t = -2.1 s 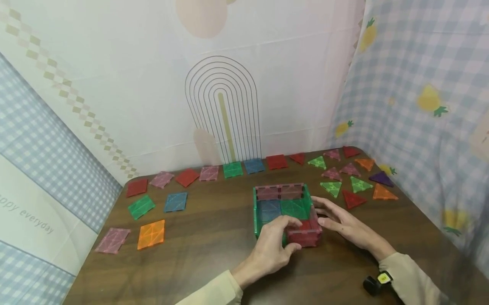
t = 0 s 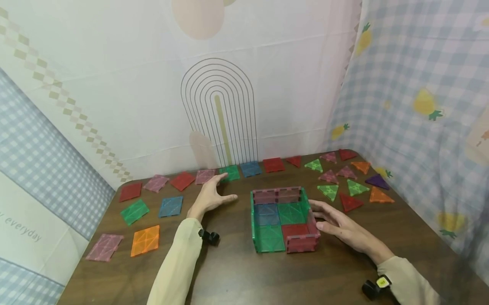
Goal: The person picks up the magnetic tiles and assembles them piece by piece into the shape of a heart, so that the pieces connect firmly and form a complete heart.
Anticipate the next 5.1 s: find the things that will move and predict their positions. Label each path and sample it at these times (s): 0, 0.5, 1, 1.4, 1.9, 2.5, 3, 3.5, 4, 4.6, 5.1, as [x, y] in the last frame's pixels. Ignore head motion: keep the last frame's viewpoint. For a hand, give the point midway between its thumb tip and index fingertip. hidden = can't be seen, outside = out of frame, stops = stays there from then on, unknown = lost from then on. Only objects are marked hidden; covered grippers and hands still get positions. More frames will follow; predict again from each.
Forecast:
magnetic tile box: [283, 220] [283, 220] [283, 220] [283, 220] [283, 220] [283, 220] [283, 220] [283, 220] [283, 220] [283, 220] [261, 223]
green square tile: [230, 174] [230, 183] [229, 185] [229, 190] [226, 193] [224, 190] [253, 222] [270, 243] [272, 245] [270, 245] [249, 248]
left hand: [234, 184] [233, 190] [231, 186] [231, 189] [228, 191] [224, 191] [250, 222] [268, 242] [273, 246] [257, 225] [237, 225]
right hand: [316, 210] [316, 210] [316, 210] [316, 210] [316, 210] [316, 210] [316, 210] [316, 210] [316, 210] [314, 210] [292, 210]

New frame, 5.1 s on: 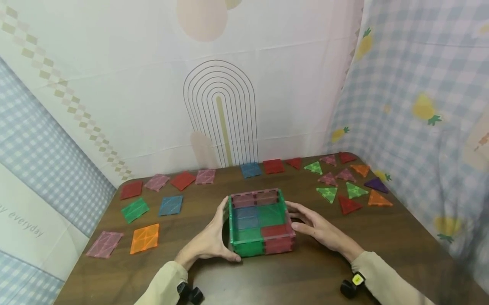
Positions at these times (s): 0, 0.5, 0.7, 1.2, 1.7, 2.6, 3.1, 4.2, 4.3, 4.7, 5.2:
red square tile: [273, 167] [273, 167] [273, 167] [277, 169] [280, 182] [272, 174] [264, 198] [277, 199] stops
left hand: [237, 225] [228, 224] [229, 224] [229, 224] [229, 224] [229, 224] [229, 224] [240, 219] [241, 217] [238, 191] [250, 181]
right hand: [292, 211] [283, 184] [285, 174] [282, 179] [285, 186] [280, 175] [271, 196] [297, 211] stops

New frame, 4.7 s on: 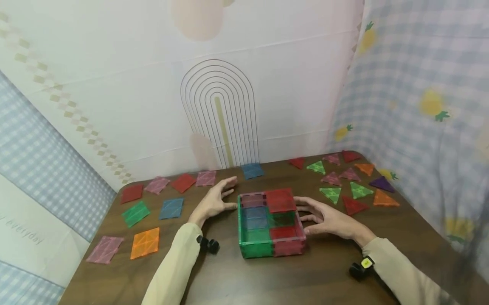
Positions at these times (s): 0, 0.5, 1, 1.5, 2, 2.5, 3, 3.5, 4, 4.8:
blue square tile: [253, 170] [253, 171] [243, 186] [225, 205] [250, 200] [253, 204] stops
pink square tile: [206, 178] [206, 178] [206, 178] [206, 178] [206, 178] [206, 178] [206, 178] [206, 178] [211, 190] [255, 199]
left hand: [239, 192] [251, 182] [241, 195] [225, 205] [249, 200] [254, 204] [224, 180] [217, 192] [215, 192] [251, 199]

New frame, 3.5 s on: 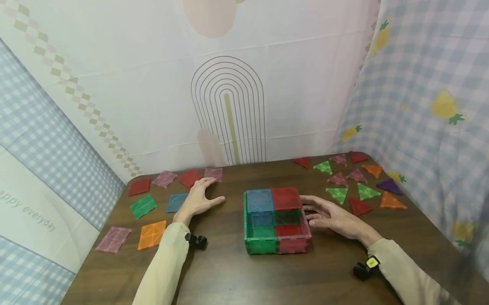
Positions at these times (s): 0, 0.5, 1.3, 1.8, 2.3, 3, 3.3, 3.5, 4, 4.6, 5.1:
pink square tile: [213, 175] [217, 186] [261, 197] [293, 222] stops
blue square tile: [176, 202] [176, 202] [176, 202] [176, 202] [176, 202] [176, 202] [176, 202] [176, 202] [180, 204] [191, 201] [254, 218]
left hand: [223, 188] [221, 188] [258, 197] [292, 220] [293, 220] [225, 181] [192, 192] [180, 200] [179, 206] [191, 201] [247, 216]

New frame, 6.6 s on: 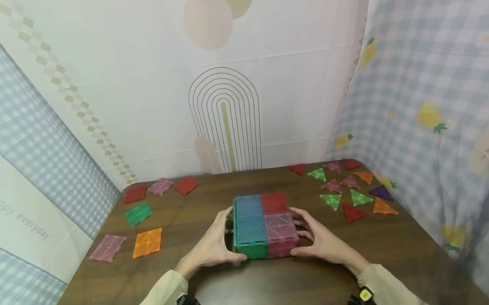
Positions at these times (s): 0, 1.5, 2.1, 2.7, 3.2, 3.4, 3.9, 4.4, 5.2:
magnetic tile box: [265, 226] [214, 217] stops
green square tile: [253, 252] [201, 241] stops
red square tile: [274, 203] [225, 195] stops
blue square tile: [248, 205] [201, 199] stops
pink square tile: [280, 227] [227, 215] stops
blue square tile: [251, 230] [200, 220] stops
red triangle tile: [351, 213] [351, 213] [351, 213] [352, 210] [351, 211] [351, 211] [348, 212] [348, 213] [326, 216]
light green triangle tile: [332, 200] [332, 200] [332, 200] [332, 200] [334, 201] [333, 201] [316, 210] [306, 210] [292, 222]
left hand: [241, 229] [204, 209] [301, 223] [326, 209] [334, 209] [333, 210] [319, 216] [313, 210] [297, 223]
right hand: [291, 227] [296, 204] [347, 205] [345, 209] [345, 209] [346, 210] [344, 210] [341, 215] [324, 215]

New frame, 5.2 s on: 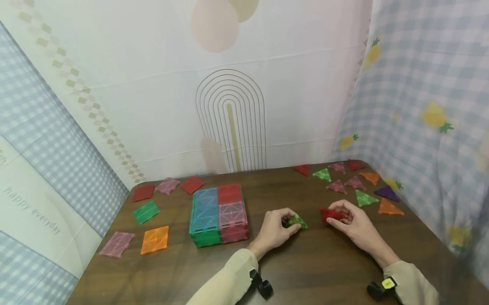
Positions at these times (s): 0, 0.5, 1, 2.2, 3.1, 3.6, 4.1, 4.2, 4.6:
red triangle tile: [330, 215] [303, 207] [300, 211] [301, 215] [301, 216] [301, 215] [302, 217] [302, 216] [303, 212]
light green triangle tile: [296, 221] [291, 214] [290, 215] [288, 216] [288, 217] [288, 216] [288, 217] [289, 217] [290, 213]
orange triangle tile: [389, 208] [389, 208] [389, 208] [387, 207] [383, 212] [334, 219] [313, 219] [314, 219] [316, 216]
left hand: [302, 223] [295, 215] [295, 215] [293, 217] [293, 218] [293, 218] [293, 218] [293, 217] [289, 219]
right hand: [329, 215] [305, 206] [302, 211] [389, 204] [387, 213] [337, 218] [314, 221] [314, 221] [316, 218]

